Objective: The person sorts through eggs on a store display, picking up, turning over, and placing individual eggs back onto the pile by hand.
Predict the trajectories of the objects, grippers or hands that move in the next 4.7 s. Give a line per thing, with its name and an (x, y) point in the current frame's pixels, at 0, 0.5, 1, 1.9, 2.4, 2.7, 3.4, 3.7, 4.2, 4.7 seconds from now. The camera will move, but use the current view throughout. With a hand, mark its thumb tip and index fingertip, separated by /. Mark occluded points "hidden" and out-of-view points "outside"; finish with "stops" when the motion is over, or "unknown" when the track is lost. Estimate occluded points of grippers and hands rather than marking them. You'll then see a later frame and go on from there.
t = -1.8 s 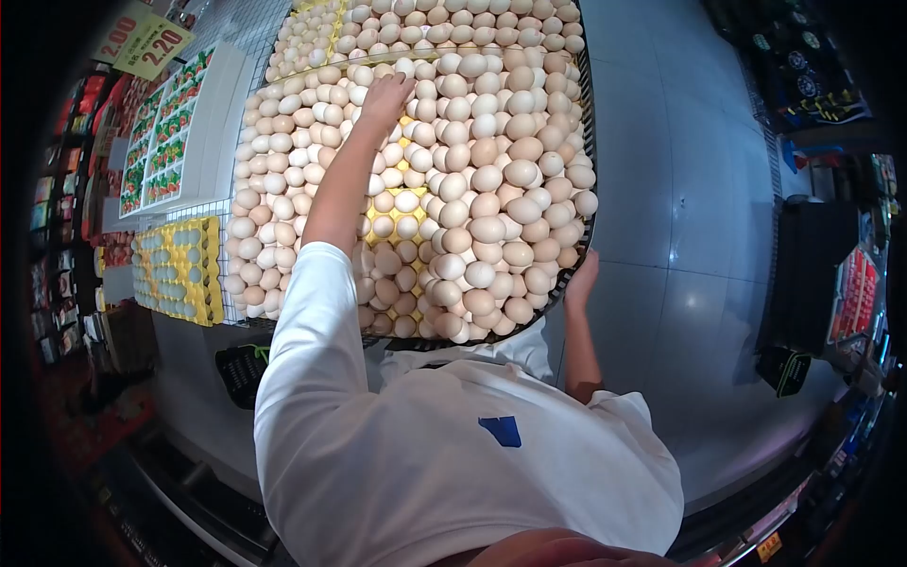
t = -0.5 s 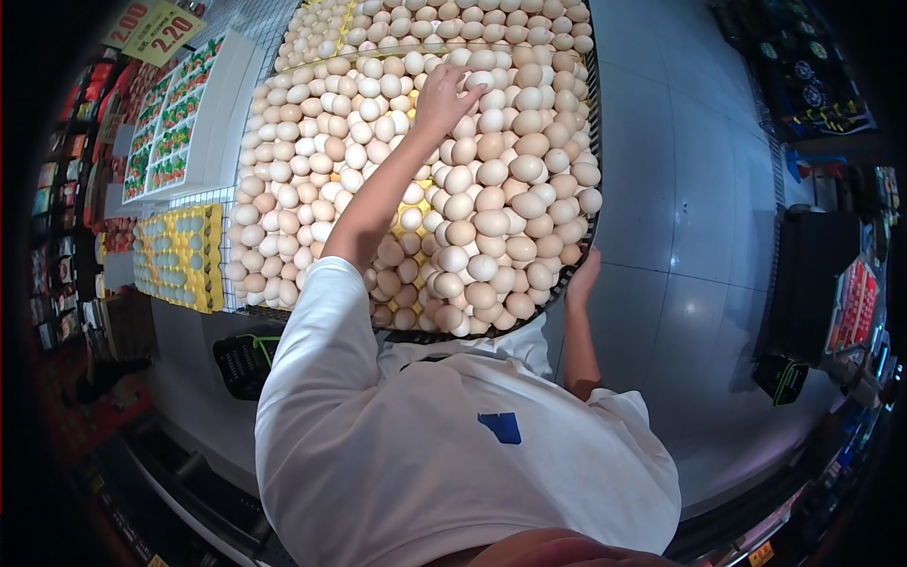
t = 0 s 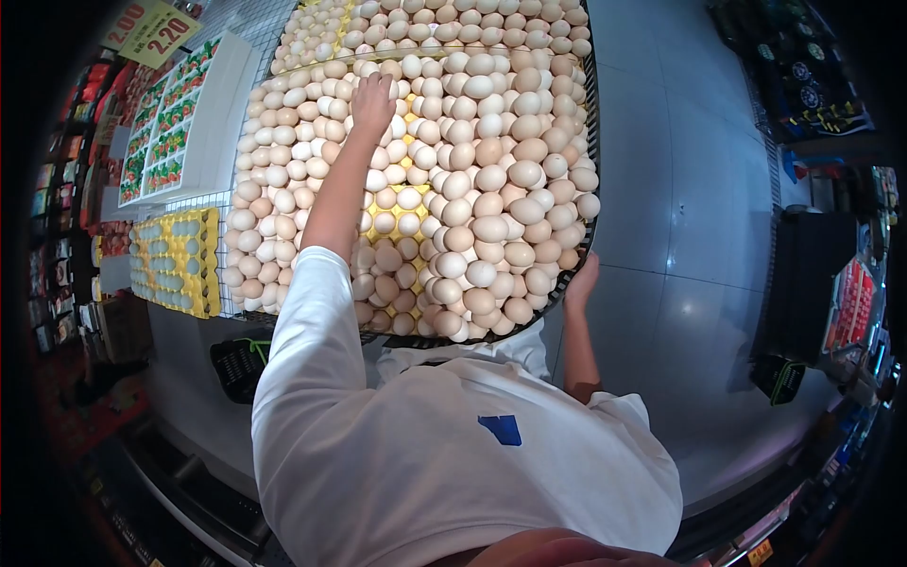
cream egg: (383, 85) (441, 94) (471, 106) stops
light brown egg: hidden hidden hidden hidden hidden (378, 72) (466, 130) (475, 129) stops
left hand: (390, 99)/(389, 79) (450, 91)/(432, 88) (489, 107)/(457, 106) (401, 90)/(392, 78) (394, 80)/(391, 64) (394, 82)/(390, 64) (483, 132)/(454, 129) (489, 129)/(458, 133) (475, 132)/(458, 133) (398, 144)/(392, 137)

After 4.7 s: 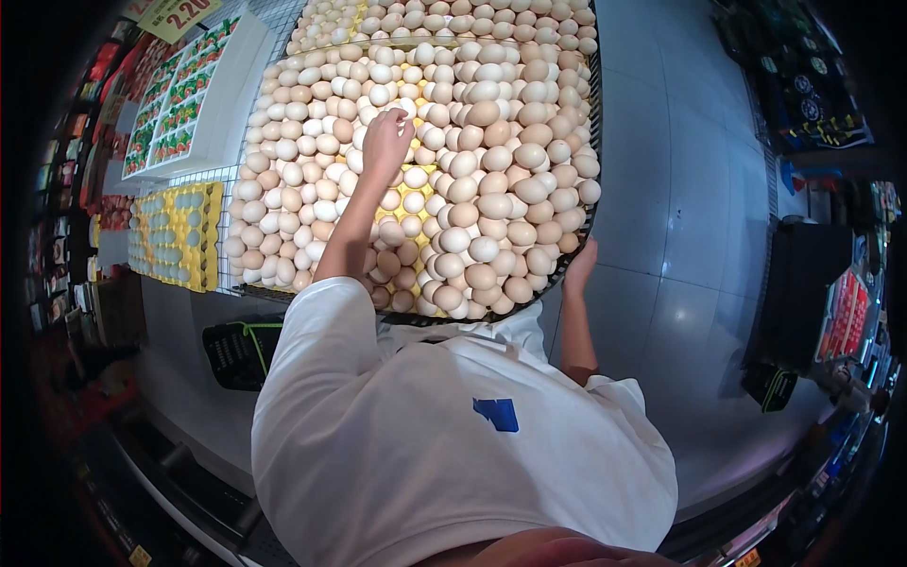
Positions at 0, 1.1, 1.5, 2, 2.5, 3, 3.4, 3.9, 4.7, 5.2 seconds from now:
off-white egg: hidden (425, 53) (484, 33) (507, 20) (523, 47) stops
off-white egg: hidden hidden hidden hidden hidden hidden hidden hidden (385, 55) (481, 38)
left hand: (410, 122)/(404, 116) (423, 66)/(430, 50) (489, 32)/(475, 31) (496, 12)/(502, 21) (537, 60)/(513, 41) (537, 63)/(515, 46) (535, 65)/(520, 44) (433, 37)/(427, 33) (377, 76)/(388, 67) (485, 51)/(478, 30)

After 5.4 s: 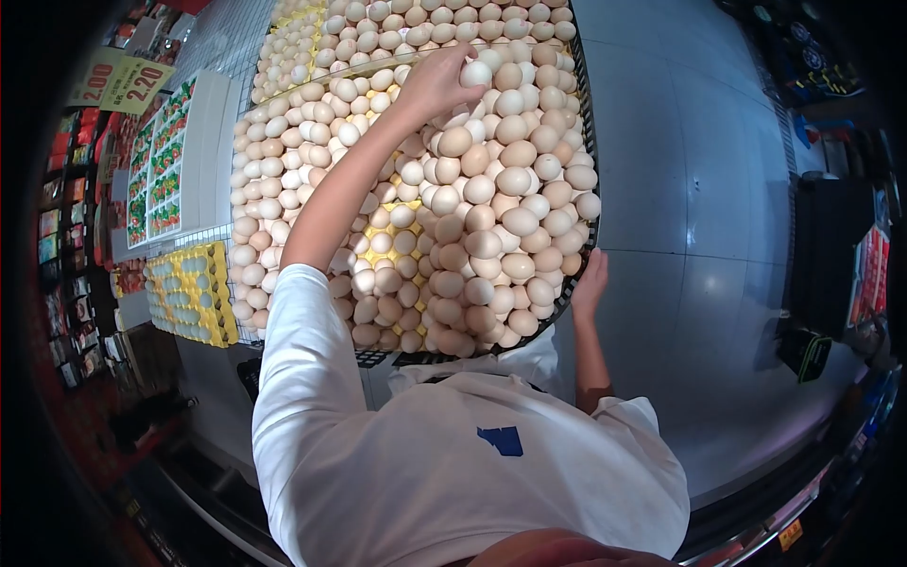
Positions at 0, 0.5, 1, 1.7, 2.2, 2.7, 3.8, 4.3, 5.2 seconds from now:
off-white egg: (475, 75) (491, 84) stops
off-white egg: hidden hidden hidden (361, 78) (477, 98) (489, 106) stops
cream egg: hidden hidden hidden hidden hidden hidden (349, 132) (354, 132) (496, 129)
left hand: (484, 88)/(472, 62) (497, 99)/(486, 75) (448, 60)/(437, 53) (365, 87)/(360, 74) (491, 108)/(474, 83) (503, 119)/(489, 98) (347, 125)/(349, 117) (347, 141)/(356, 128) (509, 144)/(487, 129)

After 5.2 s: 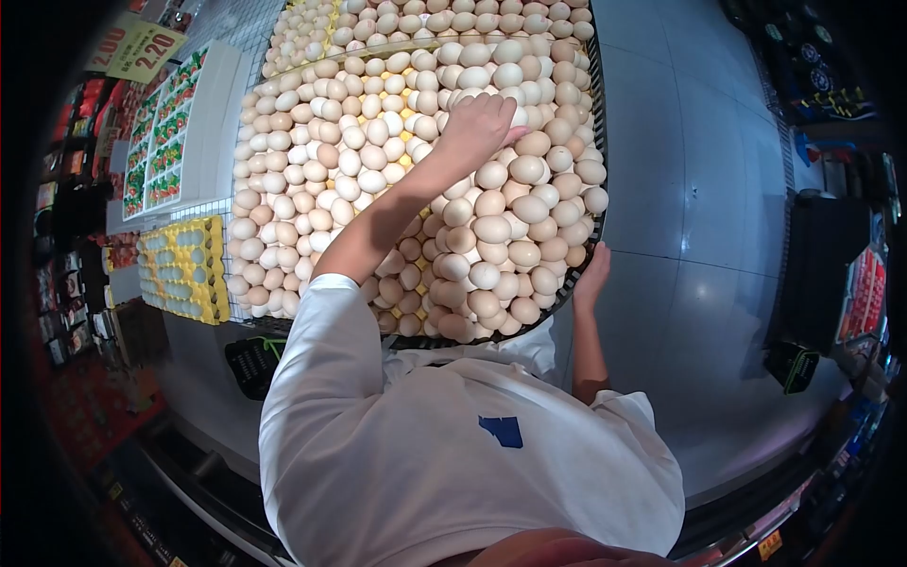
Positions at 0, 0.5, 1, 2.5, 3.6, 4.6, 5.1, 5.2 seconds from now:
cream egg: (514, 116) (516, 122) (517, 124) (493, 152) (506, 151) stops
pale beige egg: hidden hidden hidden hidden hidden (403, 146) (468, 162) (469, 163)
left hand: (527, 132)/(506, 116) (528, 140)/(510, 122) (524, 144)/(511, 121) (497, 168)/(498, 139) (437, 153)/(438, 138) (407, 162)/(401, 135) (476, 179)/(463, 149) (475, 179)/(463, 149)

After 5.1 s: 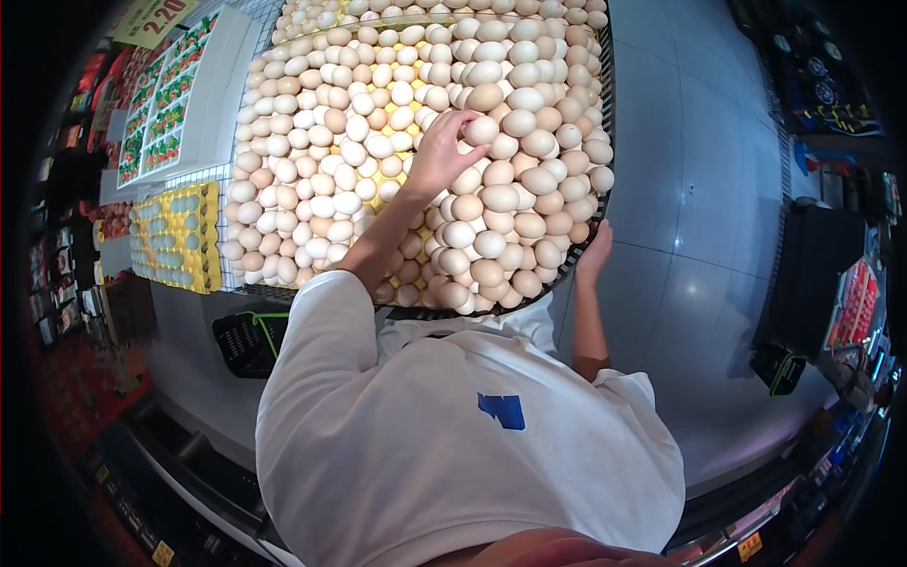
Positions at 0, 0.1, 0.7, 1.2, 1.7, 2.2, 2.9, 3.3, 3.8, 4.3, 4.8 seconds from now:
white egg: hidden hidden hidden (384, 144) (415, 143) (480, 156) stops
pale cream egg: hidden hidden hidden hidden hidden hidden hidden (362, 101) (411, 97) (531, 156) (535, 162)
left hand: (487, 148)/(476, 118) (487, 148)/(476, 118) (457, 145)/(448, 121) (390, 149)/(387, 137) (420, 157)/(416, 133) (488, 173)/(479, 146) (443, 148)/(438, 133) (367, 111)/(370, 96) (421, 104)/(409, 86) (543, 174)/(522, 152) (548, 174)/(528, 157)

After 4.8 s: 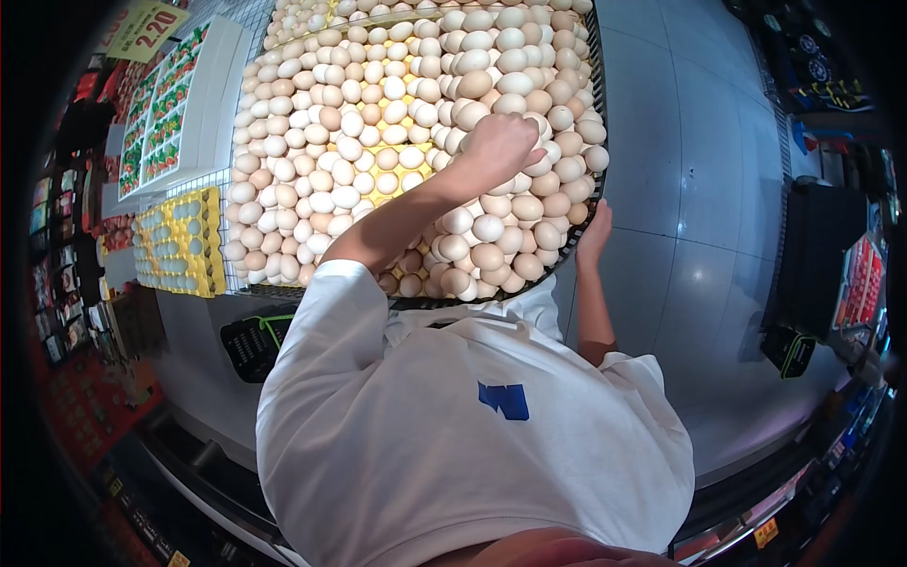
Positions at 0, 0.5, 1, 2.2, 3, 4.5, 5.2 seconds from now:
pale beige egg: hidden hidden hidden (356, 153) (483, 201) (526, 197) (526, 202)
bright white egg: hidden hidden hidden (319, 208) (332, 205) (397, 192) (467, 153)
left hand: (541, 154)/(520, 139) (538, 151)/(517, 136) (410, 145)/(411, 140) (322, 243)/(324, 236) (320, 206)/(321, 190) (407, 201)/(392, 177) (479, 168)/(465, 137)
right hand: (604, 201)/(589, 207) (604, 201)/(588, 207) (603, 200)/(589, 205) (344, 162)/(356, 143) (475, 210)/(502, 195) (518, 207)/(541, 186) (525, 210)/(539, 183)

